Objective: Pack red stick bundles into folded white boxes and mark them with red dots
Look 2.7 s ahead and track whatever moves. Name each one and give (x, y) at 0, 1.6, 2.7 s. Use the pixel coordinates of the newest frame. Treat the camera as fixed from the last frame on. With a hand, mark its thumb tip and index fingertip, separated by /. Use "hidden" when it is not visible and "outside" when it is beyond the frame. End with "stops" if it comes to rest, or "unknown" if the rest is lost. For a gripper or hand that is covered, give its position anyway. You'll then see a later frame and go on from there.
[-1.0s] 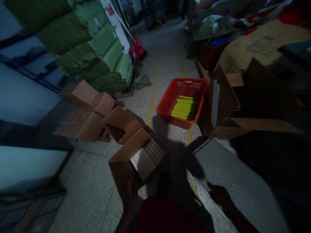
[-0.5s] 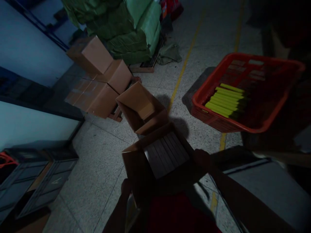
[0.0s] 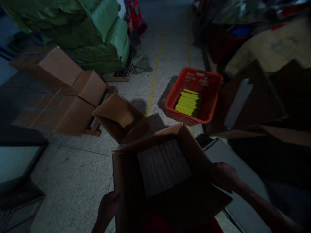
open cardboard carton with white boxes: (165, 176) outside hidden
left hand: (118, 192)/(120, 201) outside/(294, 209) unknown

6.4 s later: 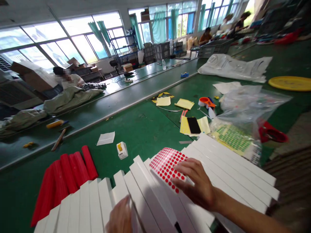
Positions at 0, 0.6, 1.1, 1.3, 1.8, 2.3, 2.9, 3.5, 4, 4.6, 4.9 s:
sheet of red dot stickers: (168, 167) (166, 194) (173, 211) outside outside outside (192, 228) (196, 229) (193, 227) outside outside
red dot sticker: hidden hidden hidden hidden hidden hidden (216, 164) (230, 151) stops
right hand: (181, 180)/(175, 174) (206, 199)/(195, 186) (188, 214)/(189, 213) (187, 232)/(188, 231) (185, 222)/(182, 210) (185, 210)/(179, 210) (217, 163)/(213, 165) (233, 152)/(233, 156) (236, 160)/(235, 158) (290, 194)/(262, 177) (301, 210)/(273, 190)

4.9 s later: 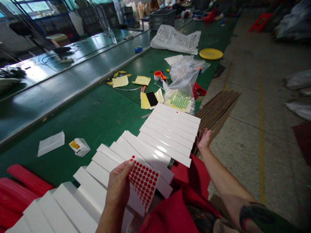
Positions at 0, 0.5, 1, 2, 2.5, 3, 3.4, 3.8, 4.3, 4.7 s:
sheet of red dot stickers: (144, 183) (141, 188) (140, 190) (139, 180) (150, 172) (153, 174) (152, 172) (149, 163) (143, 157) (141, 167)
red dot sticker: hidden hidden hidden hidden (154, 145) (179, 117) (174, 117) stops
left hand: (135, 162)/(137, 164) (133, 166)/(135, 169) (135, 164)/(139, 168) (136, 163)/(143, 164) (148, 152)/(151, 156) (151, 151)/(153, 155) (150, 150)/(152, 155) (140, 145)/(143, 151) (128, 154)/(123, 141) (128, 167)/(128, 153)
right hand: (209, 131)/(199, 127) (199, 143)/(188, 141) (187, 137)/(189, 136) (140, 158)/(138, 162) (155, 142)/(156, 146) (178, 116)/(178, 119) (176, 119)/(176, 121) (158, 137)/(154, 137) (149, 152)/(148, 140) (146, 159)/(145, 147)

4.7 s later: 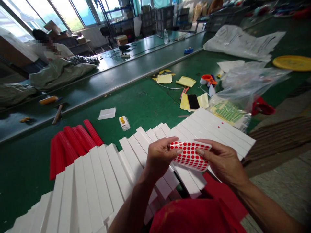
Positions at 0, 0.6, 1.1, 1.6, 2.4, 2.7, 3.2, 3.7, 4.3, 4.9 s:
sheet of red dot stickers: (190, 156) (190, 164) (188, 166) (187, 176) (186, 175) (186, 174) (190, 173) (193, 173) (192, 171) (190, 171)
left hand: (182, 151)/(178, 140) (185, 155)/(179, 149) (187, 159)/(178, 142) (187, 160)/(183, 152) (186, 154)/(184, 158) (187, 153)/(184, 159) (190, 153)/(185, 160) (194, 153)/(189, 160) (193, 152)/(189, 158) (191, 152)/(188, 158)
right hand: (197, 151)/(194, 142) (197, 154)/(193, 144) (195, 152)/(194, 150) (191, 153)/(190, 152) (188, 150)/(185, 145) (188, 150)/(187, 149) (216, 133)/(216, 134) unknown

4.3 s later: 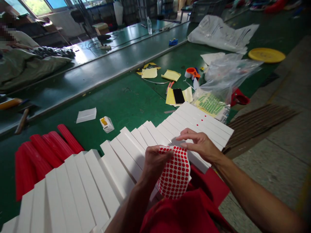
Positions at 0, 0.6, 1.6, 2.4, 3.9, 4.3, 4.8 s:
sheet of red dot stickers: (174, 172) (172, 173) (172, 175) (171, 175) (170, 176) stops
red dot sticker: hidden (188, 129) (189, 131) (185, 140) (193, 131) stops
red dot sticker: hidden hidden hidden hidden hidden (175, 151) (189, 137)
left hand: (175, 152)/(172, 157) (172, 152)/(170, 158) (171, 154)/(169, 159) (171, 154)/(170, 159) (169, 155)/(168, 160) (169, 156)/(167, 161) (166, 155)/(166, 160)
right hand: (181, 144)/(177, 140) (189, 132)/(190, 132) (189, 132)/(188, 132) (186, 141)/(187, 141) (176, 147)/(174, 145) (175, 152)/(176, 153) (188, 140)/(189, 140)

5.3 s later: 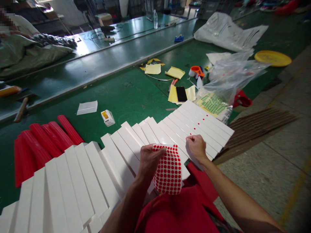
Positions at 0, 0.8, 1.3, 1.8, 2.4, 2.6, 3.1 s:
sheet of red dot stickers: (168, 170) (167, 174) (167, 174) (165, 175) (161, 178) (161, 180) (158, 184)
left hand: (168, 149)/(166, 154) (168, 152)/(166, 157) (166, 154)/(165, 159) (164, 153)/(163, 158) (161, 156)/(160, 160) (161, 157)/(159, 162) (157, 162)/(156, 166)
right hand: (188, 138)/(187, 140) (176, 147)/(175, 146) (186, 139)/(186, 140) (183, 143)/(182, 145) (179, 145)/(178, 143) (174, 151)/(170, 150) (169, 157)/(169, 158)

